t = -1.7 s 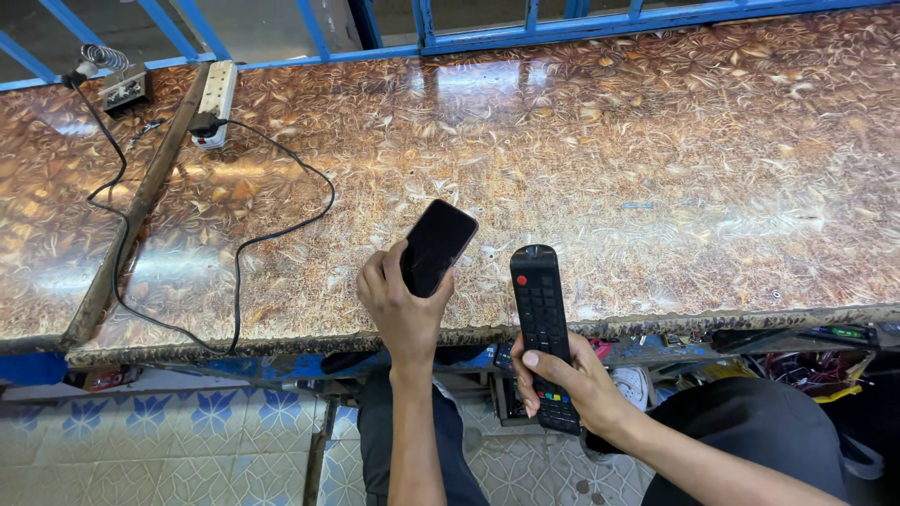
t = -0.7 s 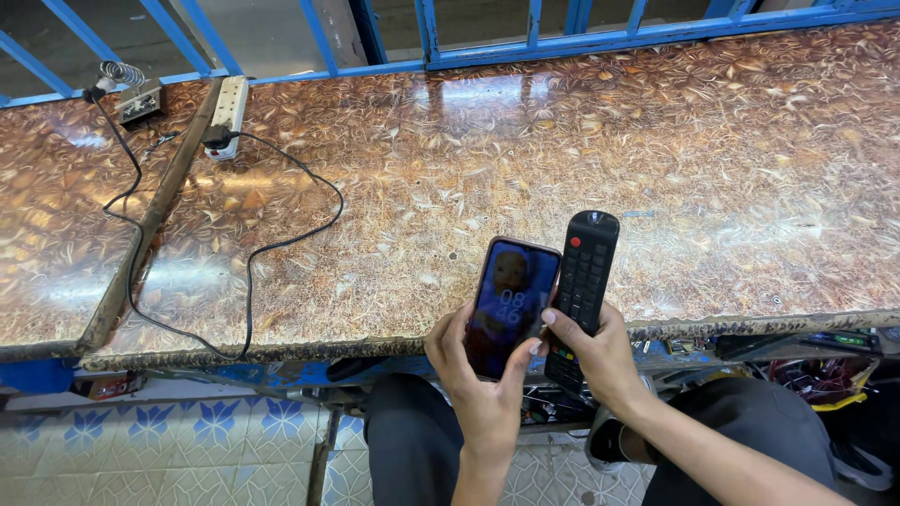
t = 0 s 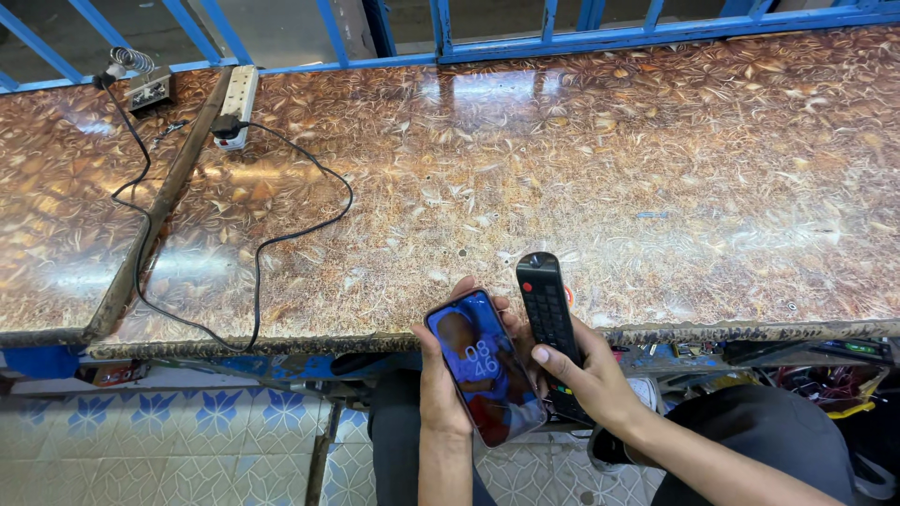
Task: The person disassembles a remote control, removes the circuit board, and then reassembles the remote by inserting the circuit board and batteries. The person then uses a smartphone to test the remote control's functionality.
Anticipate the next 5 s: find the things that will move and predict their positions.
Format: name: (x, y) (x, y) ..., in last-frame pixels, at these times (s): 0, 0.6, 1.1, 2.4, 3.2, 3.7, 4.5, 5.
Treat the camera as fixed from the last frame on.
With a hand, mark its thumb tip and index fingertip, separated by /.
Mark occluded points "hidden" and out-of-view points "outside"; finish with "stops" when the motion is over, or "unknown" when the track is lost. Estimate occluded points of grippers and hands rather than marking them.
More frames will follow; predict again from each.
smartphone with reddish case: (485, 367) (474, 369) (474, 369) (469, 370) (483, 353) (499, 391) (564, 437) (556, 447)
black remote control: (553, 337) (565, 359) (564, 361) (548, 379) (562, 370) (573, 369) hidden hidden
left hand: (418, 329)/(471, 284) (407, 329)/(461, 285) (405, 329)/(458, 285) (400, 331)/(454, 285) (423, 335)/(500, 299) (442, 356)/(540, 353) (518, 391)/(610, 429) (515, 401)/(591, 422)
right hand: (534, 350)/(531, 341) (553, 358)/(534, 364) (572, 342)/(530, 364) (522, 393)/(516, 384) (531, 381)/(531, 378) (559, 370)/(553, 341) (577, 404)/(545, 402) (553, 393)/(538, 375)

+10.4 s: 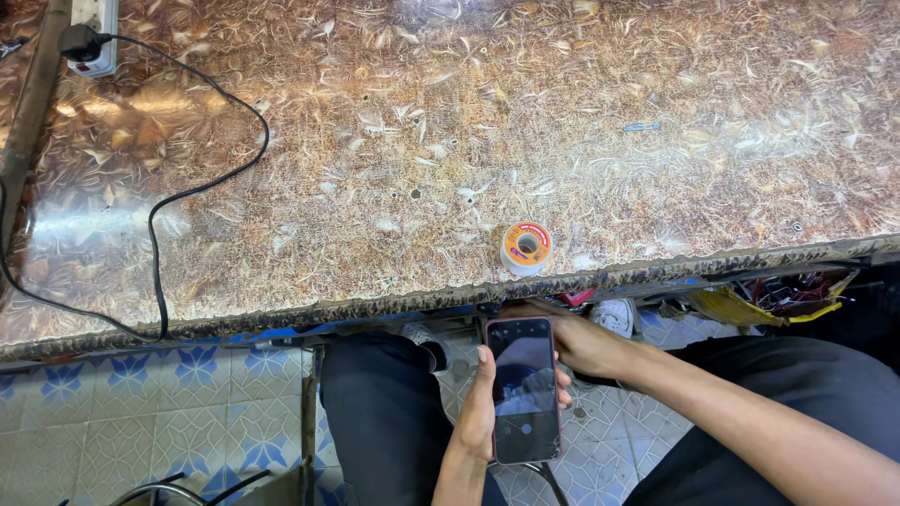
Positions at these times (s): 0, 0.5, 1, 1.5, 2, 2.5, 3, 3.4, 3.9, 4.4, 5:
right hand: (530, 334)/(499, 319) (551, 339)/(503, 320) (542, 340)/(500, 322) (547, 340)/(502, 322) (551, 337)/(501, 318) (548, 328)/(507, 311) (540, 327)/(507, 315) (542, 326)/(509, 310) (542, 330)/(505, 314) (537, 327)/(508, 313) (542, 338)/(508, 312)

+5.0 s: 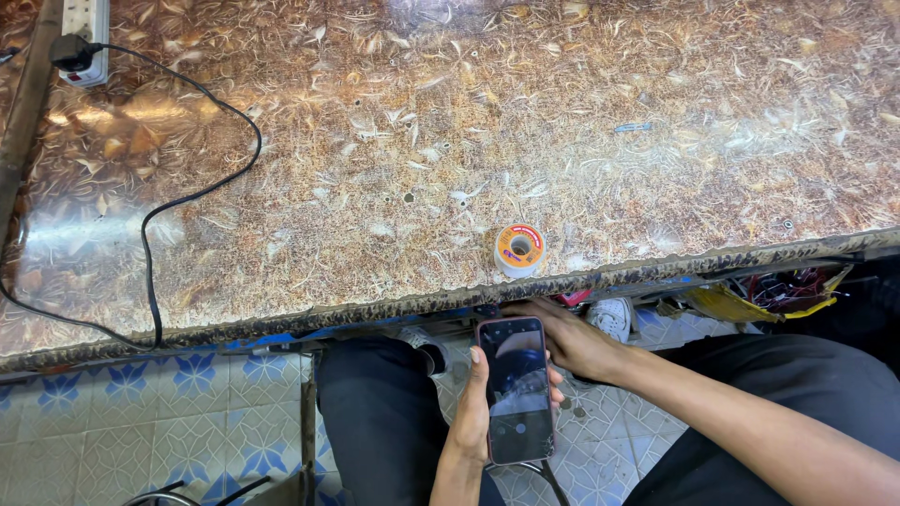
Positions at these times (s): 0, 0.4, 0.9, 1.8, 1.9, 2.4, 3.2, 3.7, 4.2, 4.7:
right hand: (538, 339)/(503, 314) (536, 335)/(501, 318) (536, 337)/(503, 316) (523, 334)/(502, 319) (523, 336)/(501, 319) (531, 340)/(505, 321) (521, 334)/(500, 325) (525, 341)/(503, 331) (517, 346)/(499, 328) (539, 346)/(505, 336)

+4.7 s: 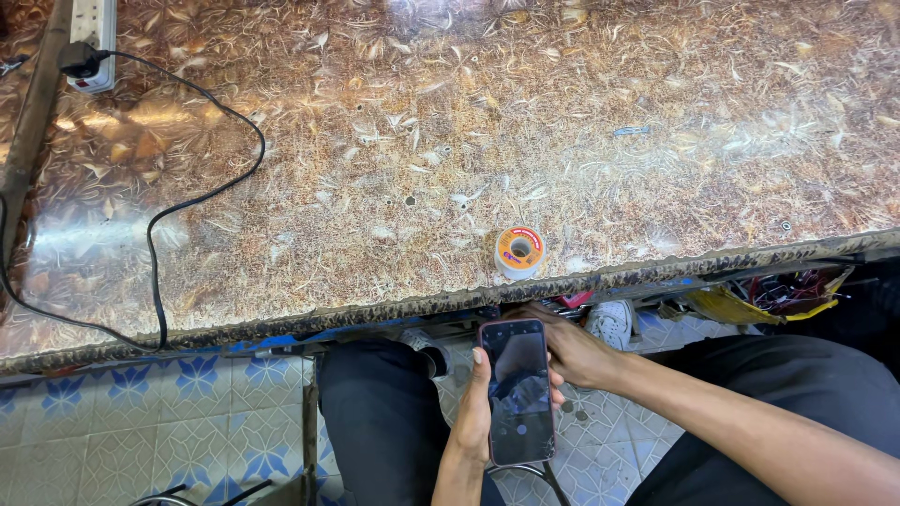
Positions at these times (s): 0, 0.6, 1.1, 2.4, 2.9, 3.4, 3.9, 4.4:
right hand: (539, 348)/(505, 337) (523, 342)/(498, 331) (521, 347)/(499, 321) (527, 346)/(497, 332) (526, 342)/(502, 324) (520, 337)/(503, 327) (524, 338)/(495, 327) (534, 341)/(499, 325)

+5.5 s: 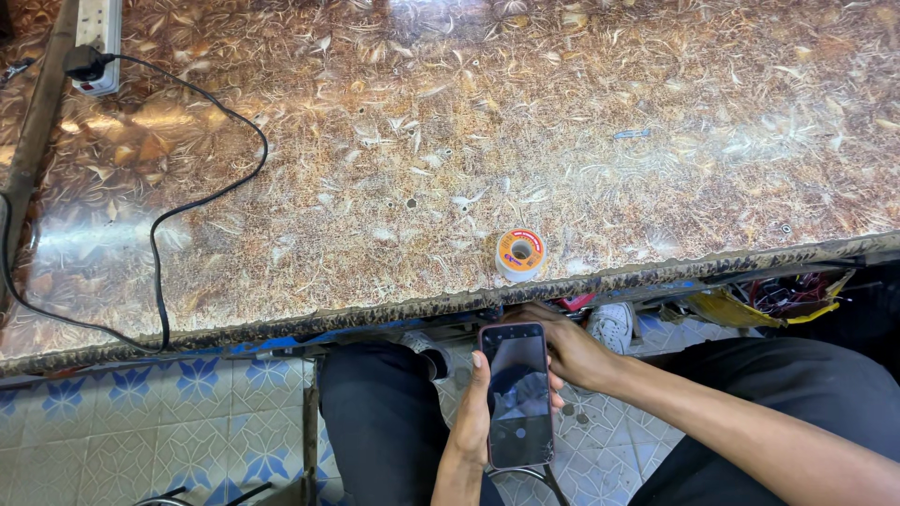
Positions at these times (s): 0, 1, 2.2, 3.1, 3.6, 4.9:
smartphone with reddish case: (517, 395) (518, 395) (482, 400) (417, 304) (412, 258) (414, 259)
black remote control: hidden hidden (538, 354) (656, 148) (604, 145) (653, 176)
solder spool with orange label: (520, 254) (520, 254) (520, 254) (520, 254) (520, 254) (550, 214)
left hand: (475, 356)/(548, 364) (475, 355)/(550, 363) (418, 370)/(510, 359) (380, 261)/(364, 235) (399, 230)/(373, 210) (554, 260)/(537, 207)
right hand: (536, 343)/(504, 332) (526, 343)/(501, 333) (524, 364)/(528, 349) (774, 132)/(749, 146) (703, 133)/(686, 135) (628, 197)/(638, 170)

